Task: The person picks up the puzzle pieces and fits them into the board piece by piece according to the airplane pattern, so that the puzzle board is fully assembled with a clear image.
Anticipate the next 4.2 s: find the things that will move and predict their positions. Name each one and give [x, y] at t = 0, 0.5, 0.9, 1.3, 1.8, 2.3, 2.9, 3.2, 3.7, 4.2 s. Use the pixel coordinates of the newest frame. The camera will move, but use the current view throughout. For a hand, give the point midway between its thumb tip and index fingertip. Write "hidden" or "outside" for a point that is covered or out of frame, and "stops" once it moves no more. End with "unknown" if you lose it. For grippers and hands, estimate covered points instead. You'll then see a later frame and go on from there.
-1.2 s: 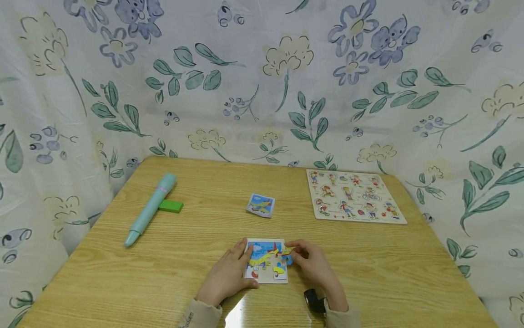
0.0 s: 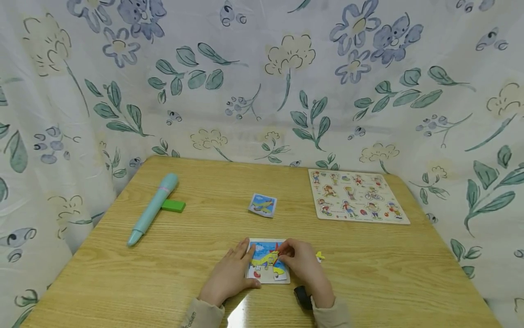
yellow, red and white puzzle piece: [319, 256] [319, 256] [319, 256] [319, 256] [317, 256] [317, 253] [311, 250] [289, 251] [274, 263] [267, 267]
right hand: [274, 256] [273, 254] [285, 246] [314, 248] [312, 255] [314, 255] [309, 248] [289, 249] [270, 260] [266, 265]

